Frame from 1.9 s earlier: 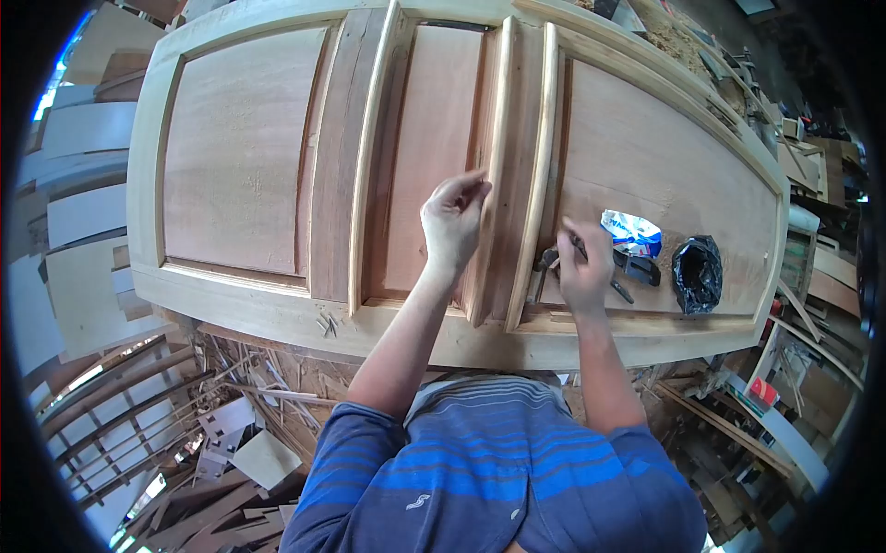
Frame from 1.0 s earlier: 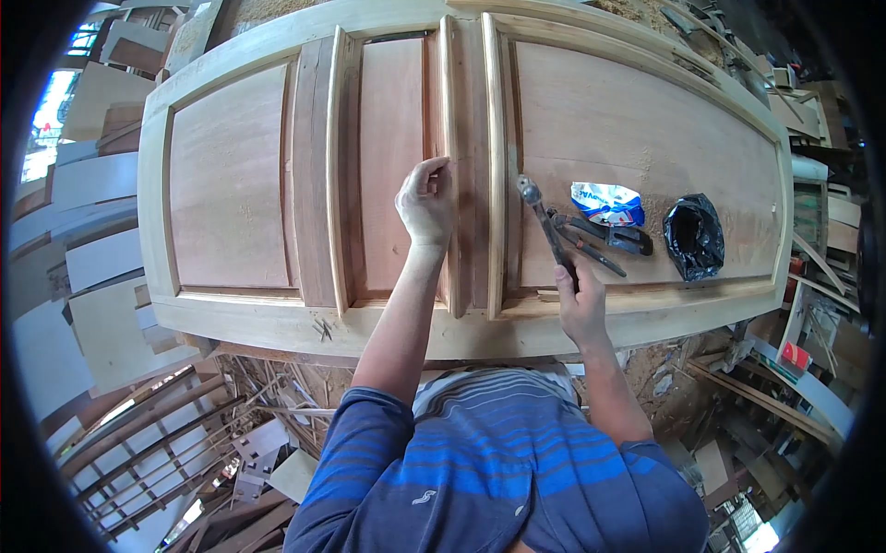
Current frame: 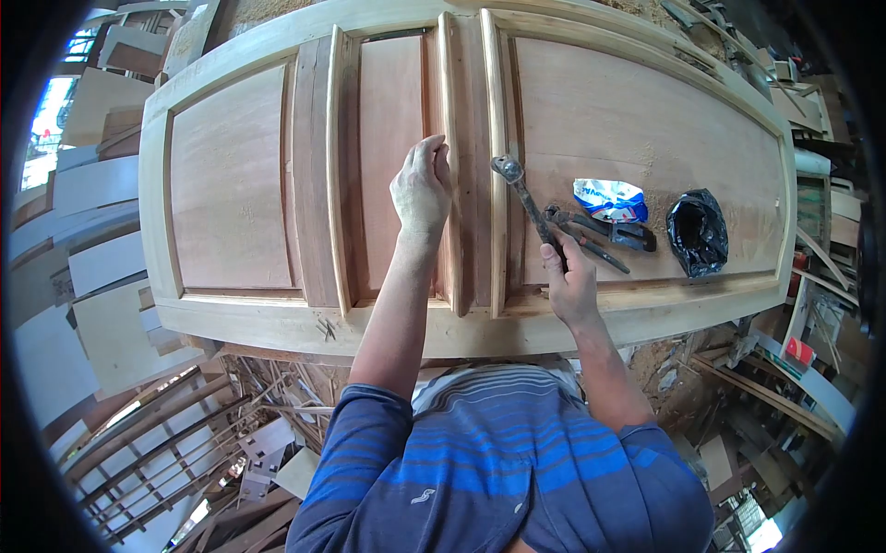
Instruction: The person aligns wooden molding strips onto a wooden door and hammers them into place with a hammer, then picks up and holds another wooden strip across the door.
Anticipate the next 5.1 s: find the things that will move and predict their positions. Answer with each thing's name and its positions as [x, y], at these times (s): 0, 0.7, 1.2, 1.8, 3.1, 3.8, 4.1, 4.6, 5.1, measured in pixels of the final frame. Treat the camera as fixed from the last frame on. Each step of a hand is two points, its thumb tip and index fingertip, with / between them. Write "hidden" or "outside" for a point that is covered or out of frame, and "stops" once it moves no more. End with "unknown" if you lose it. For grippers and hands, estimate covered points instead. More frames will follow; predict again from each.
ball-peen hammer: [530, 207] [512, 176] [487, 158] [491, 164] [539, 187] [546, 208] stops
long-handled metal pincers: [590, 238] [590, 238] [590, 238] [590, 238] [590, 238] [590, 238] [597, 251] [590, 228] [457, 121]
left hand: [443, 147]/[439, 139] [448, 150]/[436, 135] [451, 152]/[427, 128] [451, 155]/[428, 124] [459, 159]/[448, 160] [456, 161]/[445, 161] [457, 159]/[444, 159] [456, 160]/[439, 157] [458, 161]/[434, 148]
right hand: [545, 246]/[547, 233] [530, 216]/[532, 188] [514, 209]/[505, 169] [514, 212]/[505, 173] [557, 231]/[560, 204] [627, 251]/[665, 214] [615, 274]/[628, 251] [617, 189]/[612, 194] [547, 85]/[500, 80]

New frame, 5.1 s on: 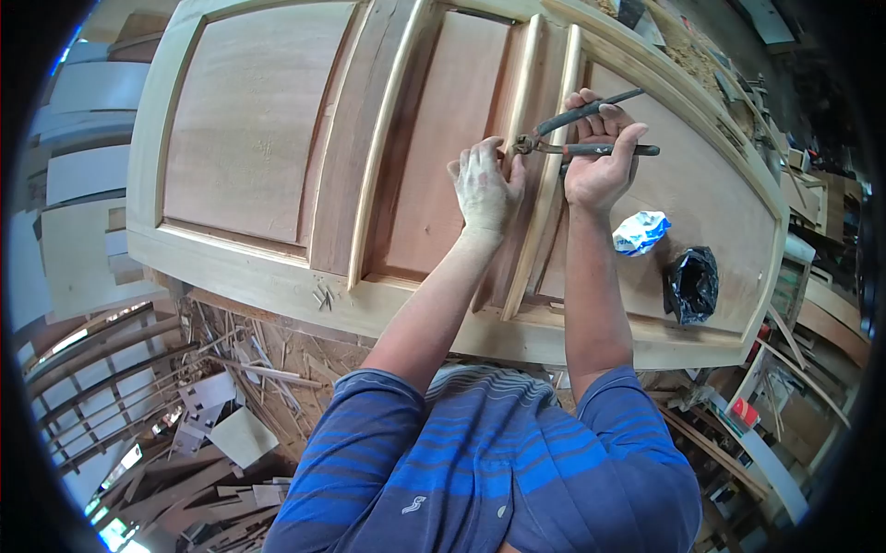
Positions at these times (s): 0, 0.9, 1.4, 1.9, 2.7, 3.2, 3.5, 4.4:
ball-peen hammer: [584, 229] [584, 229] [584, 229] [584, 229] [595, 206] [579, 171] [575, 163] [570, 160]
long-handled metal pincers: [574, 131] [616, 158] [643, 198] [635, 158] [629, 177] stops
left hand: [518, 160]/[500, 140] [540, 184]/[545, 156] [534, 209]/[545, 195] [512, 128]/[509, 123] [509, 130]/[508, 128] [519, 138]/[506, 118] stops
right hand: [648, 129]/[604, 106] [694, 146]/[660, 144] [710, 188]/[673, 168] [640, 164]/[655, 157] [587, 246]/[589, 232] [587, 219]/[605, 184] [582, 218]/[599, 178] [585, 216]/[598, 174]

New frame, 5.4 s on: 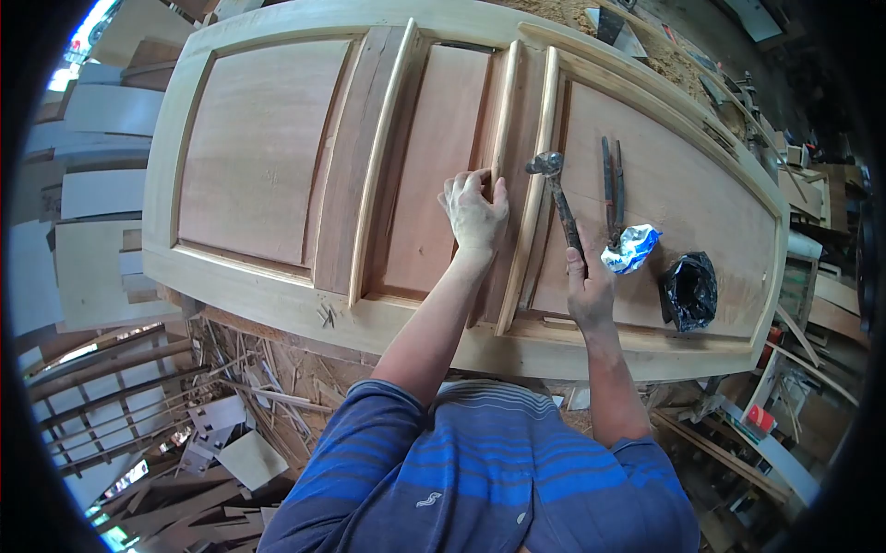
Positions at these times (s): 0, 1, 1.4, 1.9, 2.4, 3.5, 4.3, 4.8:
ball-peen hammer: [562, 206] [539, 162] [533, 179] [545, 155] [534, 180] [536, 192] [540, 164] [549, 169]
right hand: [571, 251]/[580, 224] [552, 221]/[552, 177] [549, 222]/[546, 180] [554, 216]/[561, 168] [555, 225]/[549, 185] [538, 229]/[549, 204] [555, 227]/[558, 182] [553, 229]/[556, 192]

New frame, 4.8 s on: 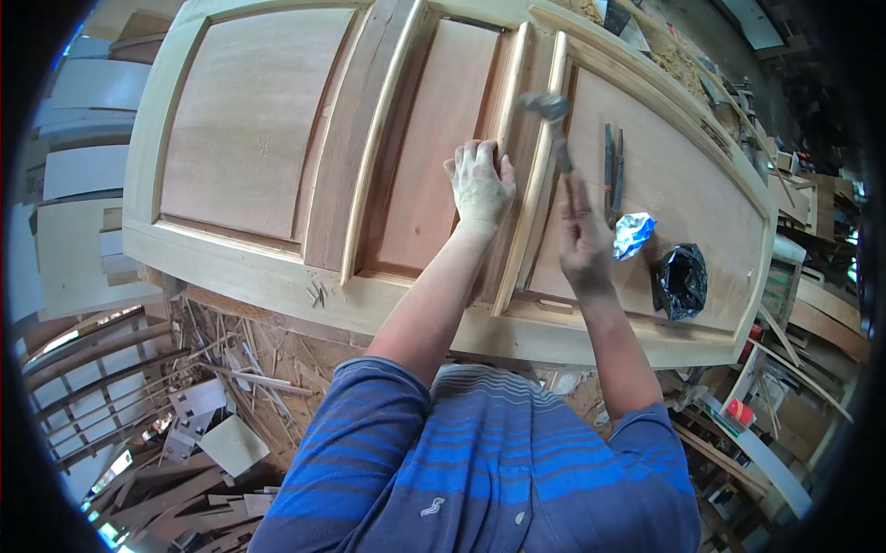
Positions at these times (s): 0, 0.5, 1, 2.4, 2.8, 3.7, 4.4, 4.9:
ball-peen hammer: [561, 149] [543, 162] [559, 164] [540, 212] [526, 178] [500, 285] [501, 322] [448, 308]
left hand: [504, 161]/[494, 146] [502, 158]/[491, 143] [505, 160]/[489, 144] [479, 261]/[466, 247] [480, 257]/[468, 252] [470, 293]/[460, 281] [316, 294]/[317, 288] [317, 300]/[320, 295]
right hand: [560, 210]/[569, 172] [555, 212]/[560, 170] [561, 212]/[571, 175] [536, 252]/[554, 218] [533, 218]/[541, 181] [485, 324]/[507, 296] [481, 358]/[510, 335] [432, 346]/[458, 320]

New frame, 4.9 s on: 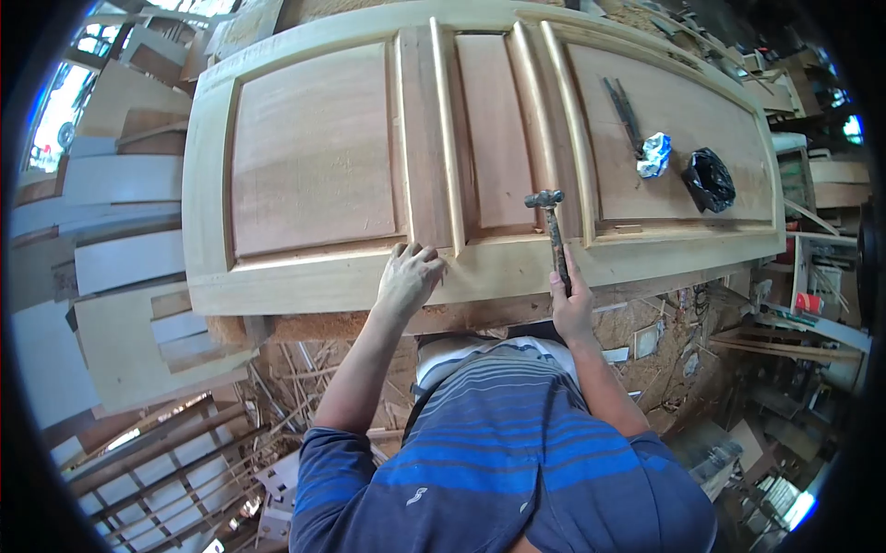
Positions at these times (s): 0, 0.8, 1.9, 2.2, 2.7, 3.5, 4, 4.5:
ball-peen hammer: [555, 239] [603, 201] [590, 120] [588, 70] [570, 40] [551, 17] [550, 19] [577, 38]
small metal nail: hidden [491, 173] [528, 32] [519, 24] [519, 24] [519, 28] [521, 26] hidden
left hand: [440, 273]/[440, 269] [484, 180]/[489, 172] [526, 35]/[524, 31] [520, 25]/[517, 23] [518, 23]/[516, 23] [522, 31]/[508, 13] [524, 29]/[510, 9] [533, 47]/[518, 43]
right hand: [554, 276]/[565, 247] [604, 237]/[614, 211] [590, 146]/[597, 133] [592, 96]/[599, 77] [577, 64]/[581, 45] [567, 46]/[563, 18] [568, 52]/[562, 25] [584, 66]/[585, 46]

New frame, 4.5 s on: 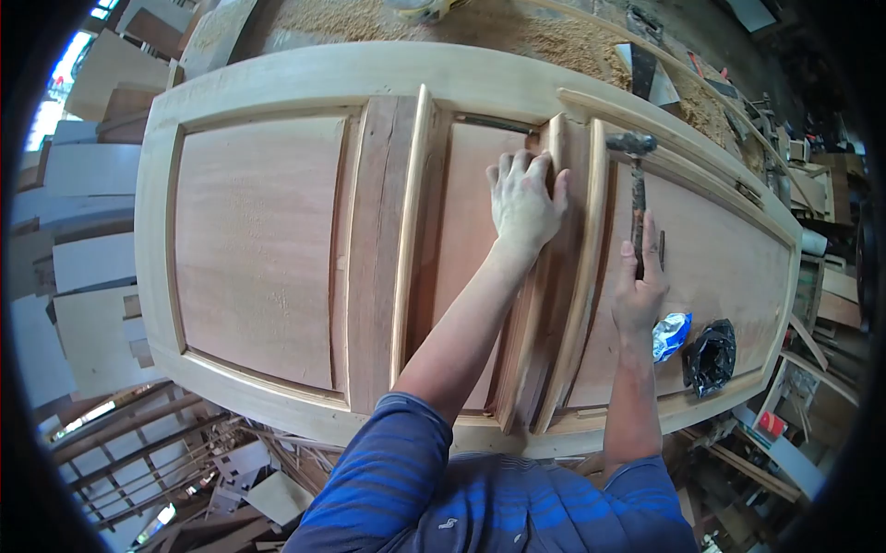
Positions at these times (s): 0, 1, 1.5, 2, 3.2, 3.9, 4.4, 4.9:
ball-peen hammer: [638, 194] [562, 126] [620, 170] [633, 171] [602, 163] [598, 169] [649, 173] [591, 168]
right hand: [627, 247]/[645, 213] [620, 153]/[584, 121] [619, 223]/[634, 185] [614, 223]/[635, 187] [609, 222]/[620, 183] [605, 230]/[614, 187] [621, 226]/[648, 189] [599, 226]/[607, 183]

